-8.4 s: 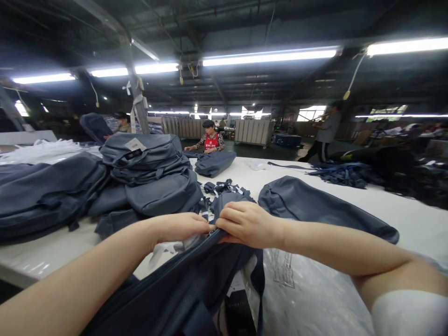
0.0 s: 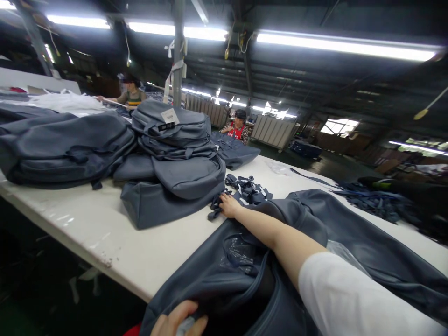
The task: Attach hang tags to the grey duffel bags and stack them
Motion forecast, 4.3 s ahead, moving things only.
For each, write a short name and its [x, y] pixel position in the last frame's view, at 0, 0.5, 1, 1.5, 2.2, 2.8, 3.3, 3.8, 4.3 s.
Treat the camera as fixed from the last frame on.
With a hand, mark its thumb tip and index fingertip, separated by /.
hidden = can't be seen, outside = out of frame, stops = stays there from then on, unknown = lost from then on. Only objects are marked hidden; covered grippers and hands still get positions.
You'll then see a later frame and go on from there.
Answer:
grey duffel bag: hidden [246, 296] [258, 297] [263, 327] outside [260, 326] [256, 324] [251, 319] [247, 318]
folded grey shoulder strap: [218, 206] [201, 178] outside outside outside hidden hidden hidden hidden
white wiping cloth: hidden [185, 316] [174, 290] outside outside outside outside outside outside
right hand: [221, 213]/[220, 207] [203, 174]/[205, 180] [198, 279]/[209, 315] [235, 307]/[215, 307] outside/[188, 312] outside/[206, 330] outside outside outside/[213, 316]

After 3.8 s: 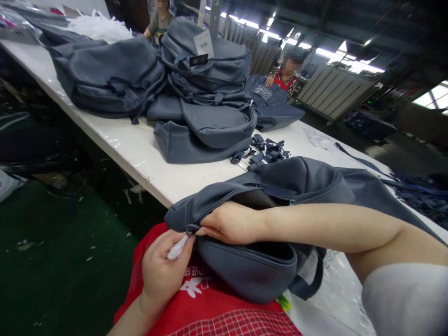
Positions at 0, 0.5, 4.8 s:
grey duffel bag: [252, 233] [261, 231] [238, 187]
right hand: [198, 233]/[204, 233] [224, 231]/[222, 222] [292, 130]/[291, 130]

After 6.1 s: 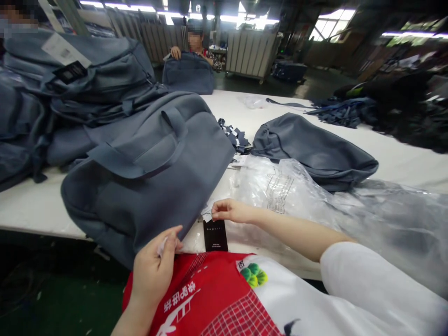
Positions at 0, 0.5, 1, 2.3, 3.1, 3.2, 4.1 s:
black and white hang tags: [214, 232] [224, 243] [205, 230] [212, 229] [203, 224] [203, 225] [71, 323]
white wiping cloth: [163, 246] [168, 247] [169, 241] [168, 244] [163, 242] [160, 243] [60, 294]
left hand: [176, 236]/[181, 230] [221, 234]/[217, 219] [205, 220]/[201, 215] [206, 223]/[210, 221] [199, 210]/[200, 204] [199, 210]/[202, 208] [69, 261]/[105, 253]
right hand: [212, 219]/[213, 221] [220, 211]/[221, 213] [223, 205]/[212, 190] [209, 213]/[209, 211] [200, 220]/[205, 227] [202, 216]/[204, 226] [152, 177]/[152, 165]

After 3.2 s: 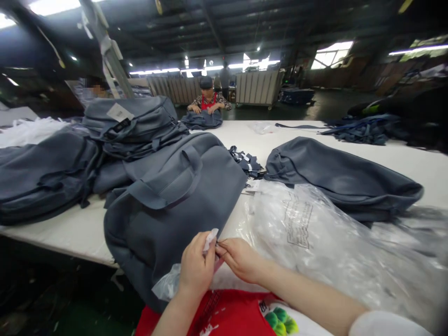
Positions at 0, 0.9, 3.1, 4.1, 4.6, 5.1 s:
grey duffel bag: [175, 205] [175, 205] [196, 217] [197, 223] [197, 223] [198, 212]
black and white hang tags: [218, 257] outside [160, 229] [172, 238] [176, 224] [181, 229]
white wiping cloth: [176, 274] [92, 319] [148, 194] [149, 245] [144, 296] [140, 266]
left hand: [214, 240]/[216, 237] [104, 286]/[129, 281] [155, 185]/[158, 189] [163, 192]/[163, 210] [167, 250]/[163, 246] [144, 245]/[148, 239]
right hand: [217, 247]/[219, 259] [174, 208]/[173, 196] [223, 196]/[223, 216] [164, 282]/[149, 252] [181, 225]/[168, 229] [186, 227]/[175, 227]

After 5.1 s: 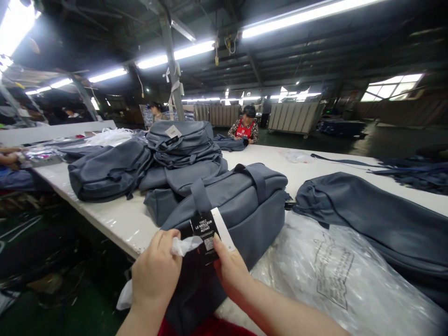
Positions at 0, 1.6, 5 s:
grey duffel bag: [224, 224] [216, 232] [260, 151]
grey duffel bag: [371, 222] [371, 222] [235, 206]
black and white hang tags: [211, 233] [223, 277] [223, 277]
right hand: [214, 234]/[202, 232] [238, 218]/[243, 178] [236, 228]/[221, 240]

